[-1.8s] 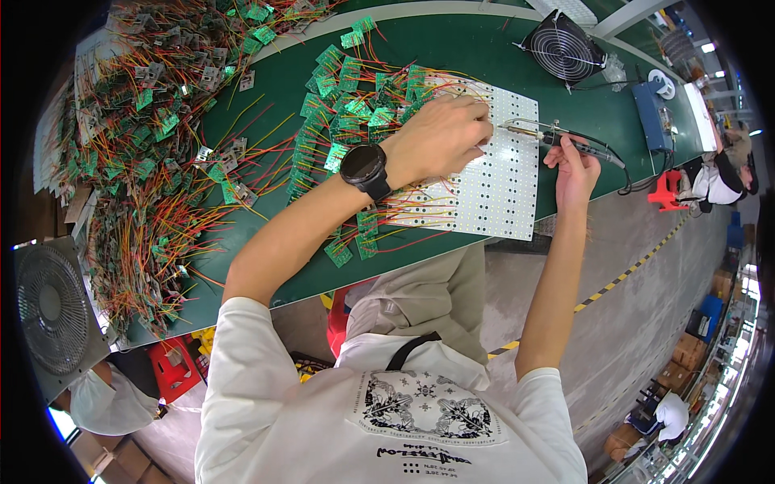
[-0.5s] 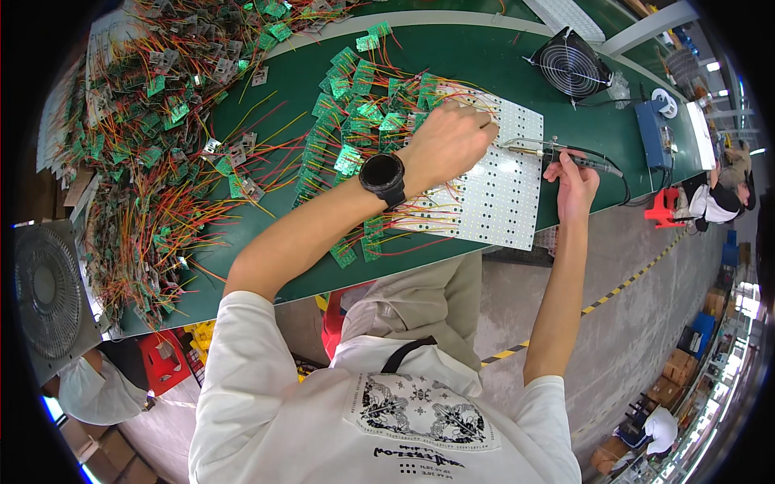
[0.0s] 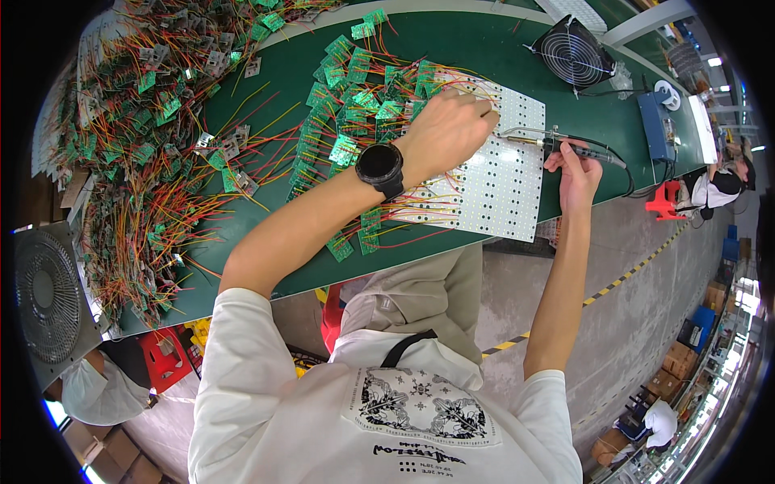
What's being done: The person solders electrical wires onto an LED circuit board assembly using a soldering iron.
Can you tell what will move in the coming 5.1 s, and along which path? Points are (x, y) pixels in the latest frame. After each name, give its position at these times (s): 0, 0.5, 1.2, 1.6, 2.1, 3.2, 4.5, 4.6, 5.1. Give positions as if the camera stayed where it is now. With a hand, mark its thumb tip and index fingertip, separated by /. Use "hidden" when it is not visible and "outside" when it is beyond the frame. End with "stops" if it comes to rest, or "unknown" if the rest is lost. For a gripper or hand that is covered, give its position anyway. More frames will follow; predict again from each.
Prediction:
small gray-backed circuit board with wires: (245, 183) (245, 183) (245, 183) (245, 183) (237, 186) (193, 201) hidden hidden hidden
left hand: (484, 129)/(482, 125) (483, 129)/(481, 125) (489, 131)/(486, 124) (419, 126)/(392, 128) (255, 193)/(243, 177) (198, 186)/(197, 178) (475, 139)/(474, 135) stops

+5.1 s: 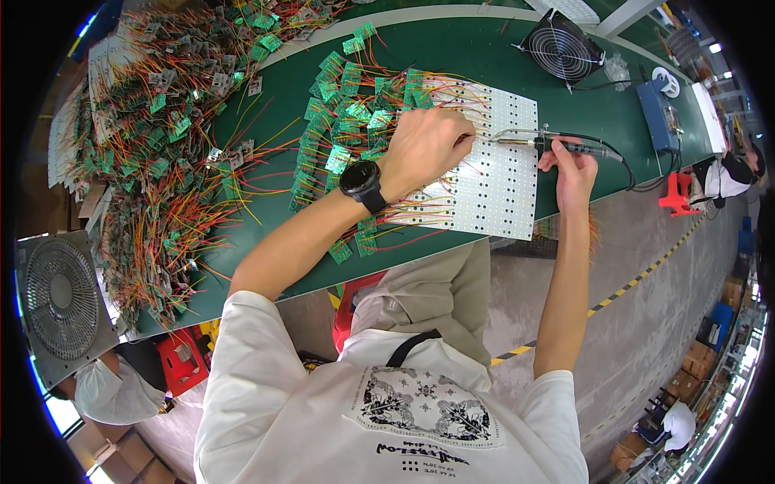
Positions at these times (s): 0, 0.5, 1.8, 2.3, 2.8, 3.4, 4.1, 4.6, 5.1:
left hand: (468, 139)/(464, 135) (467, 139)/(463, 137) (488, 148)/(478, 139) (482, 152)/(483, 146) (468, 147)/(467, 142) (465, 144)/(465, 141) (467, 143)/(464, 139) (470, 145)/(466, 140) (478, 145)/(474, 137)

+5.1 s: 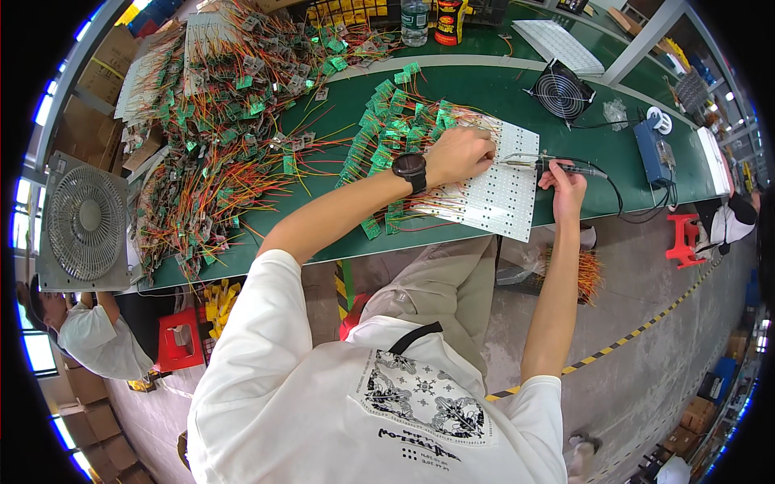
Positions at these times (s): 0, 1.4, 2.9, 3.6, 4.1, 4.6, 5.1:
small green circuit board with wires: (289, 165) (289, 165) (296, 191) (289, 207) (289, 203) (290, 229) (369, 201)
left hand: (488, 162)/(486, 157) (490, 163)/(486, 158) (299, 191)/(294, 174) (297, 209)/(292, 199) (298, 202)/(297, 196) (294, 213)/(294, 207) (400, 148)/(406, 140)

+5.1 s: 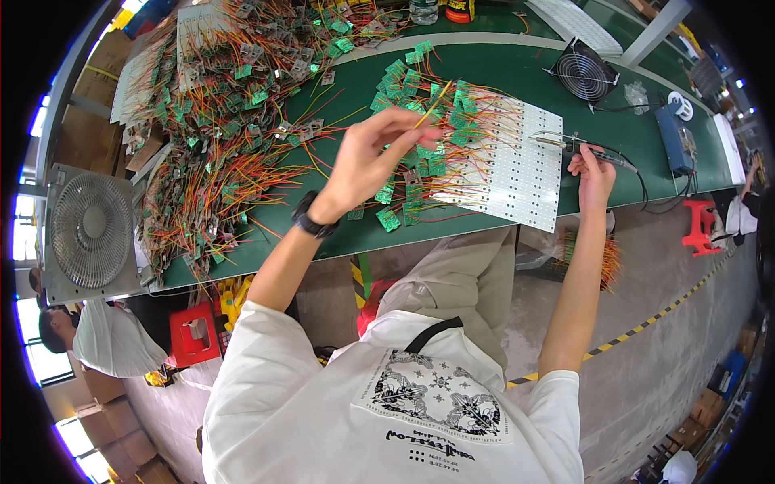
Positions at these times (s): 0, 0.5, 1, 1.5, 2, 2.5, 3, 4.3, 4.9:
left hand: (418, 133)/(424, 124) (507, 136)/(512, 132) (505, 153)/(504, 149) (504, 151)/(503, 148) (501, 150)/(500, 148) (500, 149)/(498, 148) (500, 149)/(497, 149) (521, 165)/(511, 158) (509, 156)/(504, 153)

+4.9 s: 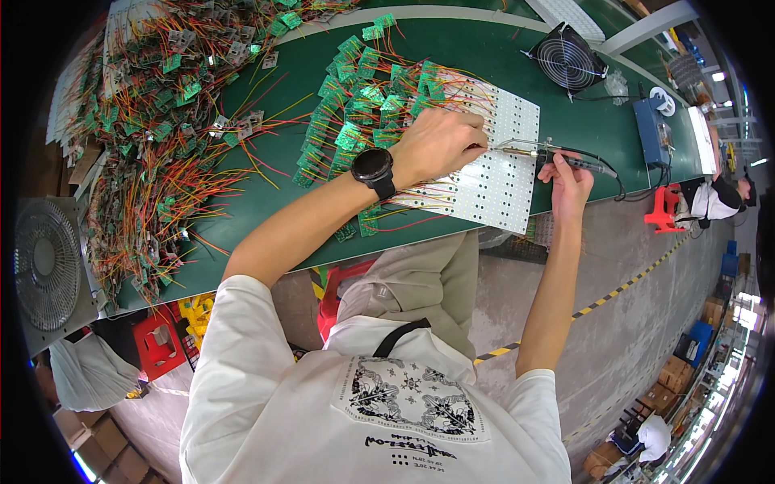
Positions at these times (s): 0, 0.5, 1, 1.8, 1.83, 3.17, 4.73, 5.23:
left hand: (482, 150)/(476, 146) (478, 149)/(474, 145) (478, 149)/(472, 148) (473, 161)/(477, 147) (471, 166)/(480, 147) unknown

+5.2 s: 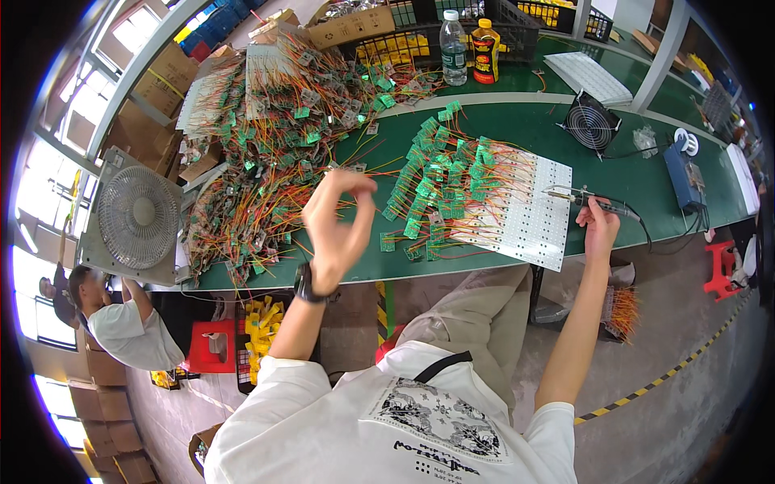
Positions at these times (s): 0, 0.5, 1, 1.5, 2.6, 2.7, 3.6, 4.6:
small green circuit board with wires: hidden hidden (326, 148) (324, 188) (335, 243) (331, 238) (368, 210) (477, 188)
left hand: (364, 190)/(366, 180) (360, 169)/(341, 165) (330, 155)/(331, 147) (340, 190)/(331, 174) (336, 227)/(334, 223) (332, 222)/(330, 217) (364, 199)/(372, 189) (483, 159)/(494, 158)

